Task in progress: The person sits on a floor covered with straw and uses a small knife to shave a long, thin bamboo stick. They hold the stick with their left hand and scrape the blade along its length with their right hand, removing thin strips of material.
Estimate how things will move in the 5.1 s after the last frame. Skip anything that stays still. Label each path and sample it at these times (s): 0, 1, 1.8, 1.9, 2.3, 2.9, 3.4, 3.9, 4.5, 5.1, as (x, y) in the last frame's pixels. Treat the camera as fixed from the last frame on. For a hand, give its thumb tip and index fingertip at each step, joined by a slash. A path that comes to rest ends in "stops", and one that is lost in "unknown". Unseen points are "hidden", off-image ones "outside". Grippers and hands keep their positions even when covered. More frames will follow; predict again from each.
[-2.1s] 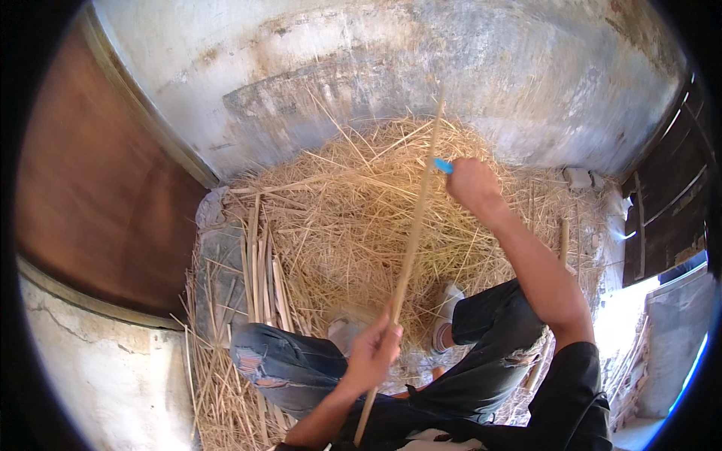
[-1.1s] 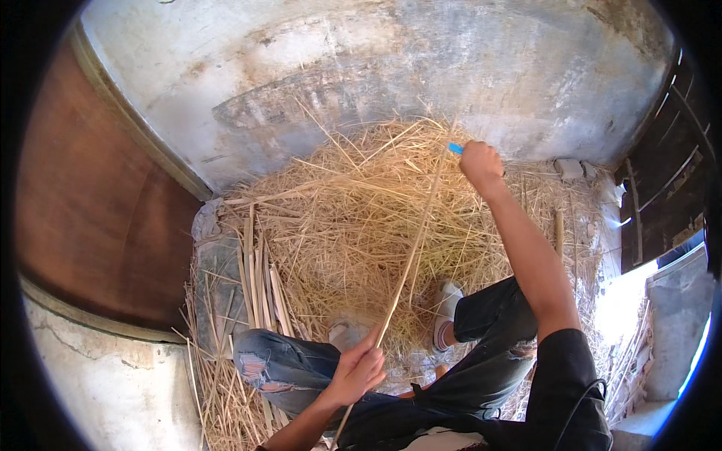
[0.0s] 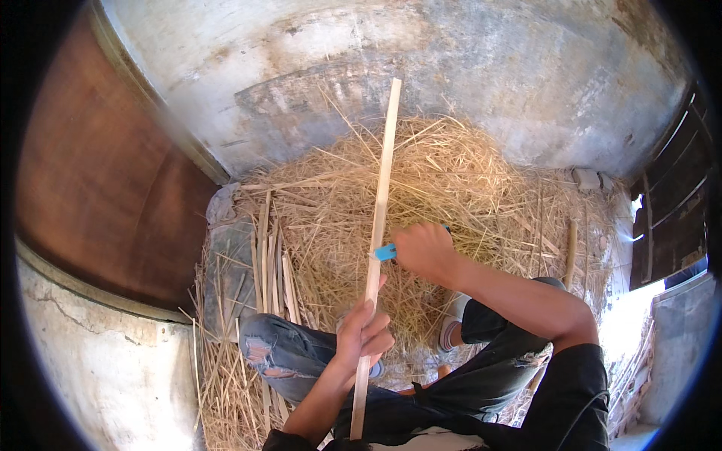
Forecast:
long thin bamboo strip: (375, 257) (446, 299) (381, 251) (381, 250) (388, 269) (393, 262) (375, 242) (431, 289) (411, 252) (356, 256)
small blue utility knife: (389, 251) (543, 166) (395, 244) (388, 248) (414, 196) (493, 160) (392, 252) (512, 147) (455, 177) (445, 299)
left hand: (369, 302)/(385, 281) (363, 383)/(383, 367) (381, 284)/(388, 278) (382, 286)/(387, 280) (386, 315)/(388, 311) (382, 319)/(381, 291) (379, 280)/(370, 253) (404, 351)/(403, 318) (397, 324)/(395, 271) (359, 283)/(354, 253)
right hand: (401, 243)/(408, 243) (546, 171)/(552, 174) (405, 250)/(413, 247) (403, 254)/(409, 252) (435, 197)/(440, 198) (489, 170)/(494, 172) (402, 251)/(408, 249) (514, 155)/(517, 157) (427, 180)/(435, 190) (450, 304)/(454, 293)

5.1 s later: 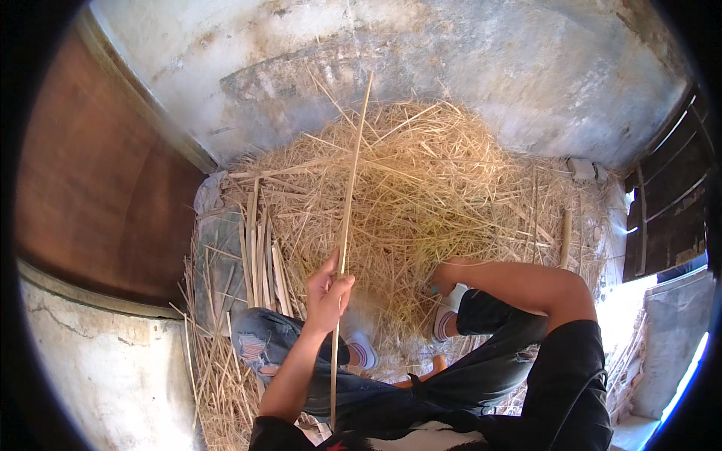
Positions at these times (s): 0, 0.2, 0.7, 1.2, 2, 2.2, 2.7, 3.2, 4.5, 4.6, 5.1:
long thin bamboo strip: (343, 250) (336, 256) (340, 261) (353, 268) (352, 265) (347, 268) (376, 261) (365, 263) (366, 270) (369, 265) (383, 269)
small blue utility knife: (434, 290) (405, 319) (369, 255) (375, 242) (368, 267) (364, 280) (426, 176) (395, 211) (387, 221) (391, 221) (439, 153)
left hand: (347, 279)/(341, 247) (343, 281)/(335, 252) (350, 287)/(339, 254) (362, 293)/(349, 255) (365, 300)/(346, 259) (363, 295)/(345, 254) (372, 316)/(364, 272) (364, 316)/(356, 273) (369, 301)/(371, 275) (370, 301)/(371, 274) (376, 314)/(371, 280)
right hand: (440, 295)/(443, 283) (405, 320)/(417, 308) (361, 265)/(379, 262) (363, 253)/(381, 252) (360, 281)/(375, 273) (359, 293)/(371, 279) (416, 179)/(433, 189) (387, 220)/(404, 223) (384, 238)/(391, 234) (385, 232)/(396, 229) (430, 154)/(444, 172)

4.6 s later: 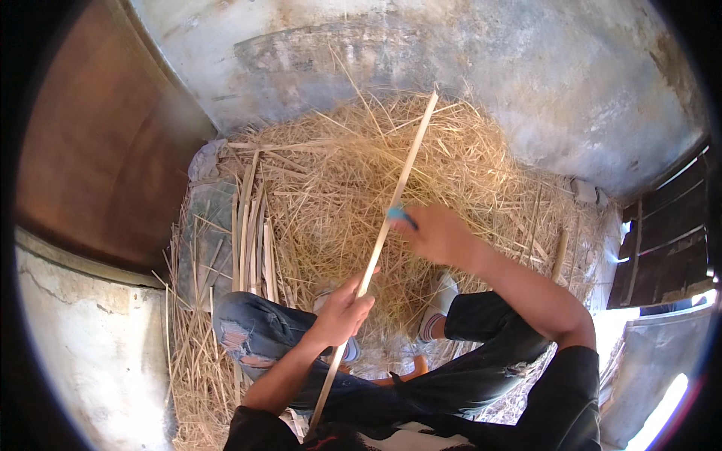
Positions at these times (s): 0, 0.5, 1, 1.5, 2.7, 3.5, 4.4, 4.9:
long thin bamboo strip: (373, 259) (387, 265) (408, 270) (380, 236) (400, 268) (366, 258) (385, 238) (382, 255)
small blue utility knife: (403, 216) (461, 154) (546, 152) (410, 223) (516, 145) (388, 241) (408, 237) (430, 184)
left hand: (369, 298)/(373, 268) (374, 311)/(373, 275) (377, 328)/(383, 290) (371, 299)/(368, 258) (384, 310)/(397, 287) (368, 288)/(376, 267) (372, 289)/(382, 273) (374, 295)/(382, 282)
right hand: (396, 227)/(406, 226) (452, 153)/(462, 174) (539, 148)/(542, 169) (402, 231)/(420, 231) (508, 146)/(512, 166) (384, 246)/(394, 243) (404, 246)/(417, 243) (421, 191)/(437, 194)

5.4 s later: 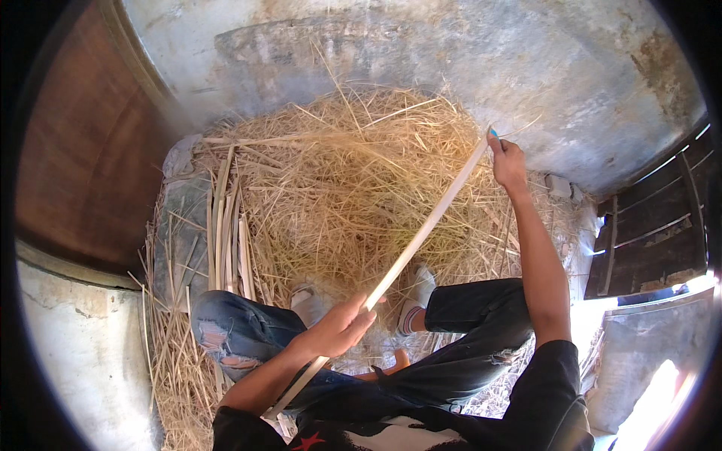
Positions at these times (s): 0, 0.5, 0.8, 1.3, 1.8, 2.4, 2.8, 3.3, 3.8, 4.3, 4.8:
long thin bamboo strip: (390, 276) (389, 253) (397, 249) (399, 266) (395, 264) (382, 246) (370, 239) (366, 225) (361, 227) (356, 227) (354, 230)
small blue utility knife: (495, 136) (515, 152) (499, 137) (493, 139) (484, 147) (429, 165) (399, 189) (366, 236) (373, 202) (351, 249) (351, 247)
left hand: (374, 315)/(383, 298) (366, 301)/(380, 288) (373, 302)/(384, 282) (372, 313)/(384, 290) (366, 314)/(379, 292) (362, 298)/(372, 272) (357, 290)/(366, 264) (353, 280)/(362, 255) (351, 280)/(357, 254) (350, 279)/(355, 254) (357, 286)/(355, 250)
right hand: (492, 135)/(494, 152) (512, 150)/(513, 160) (503, 136)/(498, 149) (495, 138)/(495, 157) (488, 146)/(485, 166) (434, 169)/(434, 184) (400, 189)/(407, 200) (372, 234)/(377, 233) (373, 217)/(378, 221) (357, 255)/(367, 252) (357, 252)/(361, 254)

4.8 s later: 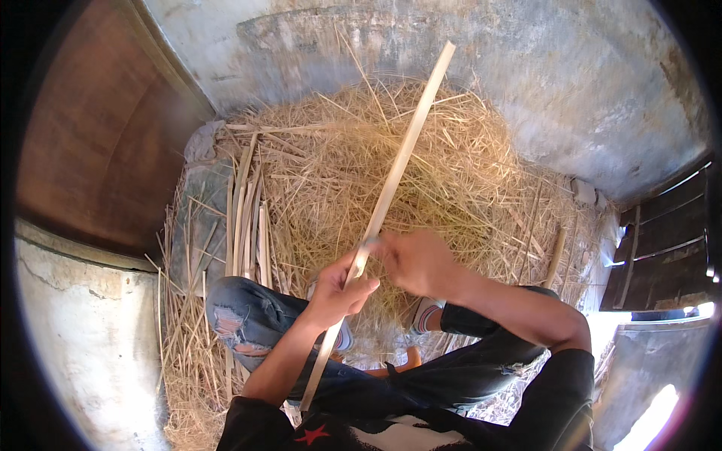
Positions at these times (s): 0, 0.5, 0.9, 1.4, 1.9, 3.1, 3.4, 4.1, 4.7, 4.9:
long thin bamboo strip: (375, 225) (369, 222) (381, 228) (374, 231) (371, 238) (391, 243) (436, 266) (411, 261) (364, 258) (359, 265)
small blue utility knife: (371, 242) (413, 211) (400, 223) (402, 207) (406, 194) (464, 135) (563, 155) (515, 154) (380, 263) (385, 231)
left hand: (374, 283)/(375, 246) (359, 267)/(362, 238) (370, 282)/(370, 243) (371, 278)/(364, 240) (366, 282)/(365, 245) (369, 298)/(371, 261) (392, 322)/(401, 288) (384, 305)/(395, 271) (360, 268)/(373, 247) (357, 268)/(372, 254)
right hand: (376, 249)/(381, 250) (385, 225)/(408, 219) (374, 246)/(382, 232) (404, 206)/(414, 206) (396, 208)/(415, 210) (464, 140)/(467, 153) (561, 147)/(559, 164) (495, 141)/(502, 169) (393, 270)/(398, 262) (402, 237)/(407, 233)

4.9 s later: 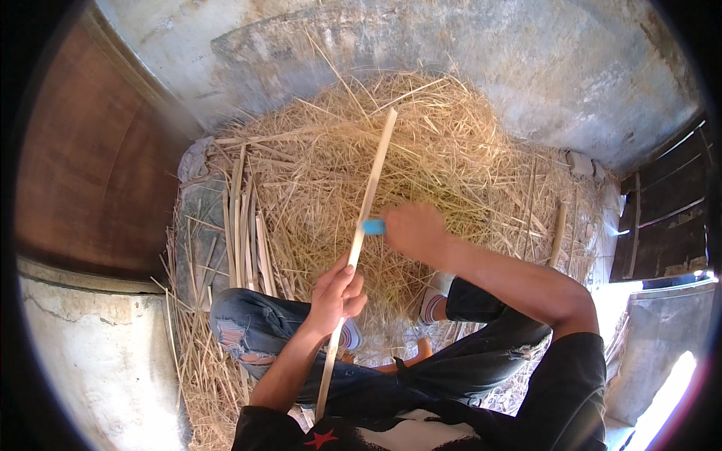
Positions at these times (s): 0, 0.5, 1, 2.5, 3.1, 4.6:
long thin bamboo strip: (352, 264) (405, 277) (361, 259) (380, 264) (357, 263) (371, 288)
small blue utility knife: (376, 227) (489, 133) (396, 207) (451, 155) (372, 255) (418, 173)
left hand: (350, 267)/(364, 251) (384, 305)/(397, 276) (363, 277)/(363, 245) (371, 295)/(386, 267) (358, 273)/(372, 273) (374, 287)/(385, 294)
right hand: (393, 231)/(398, 226) (494, 140)/(499, 147) (402, 217)/(410, 208) (412, 168)/(429, 173) (388, 257)/(392, 252) (433, 182)/(437, 184)

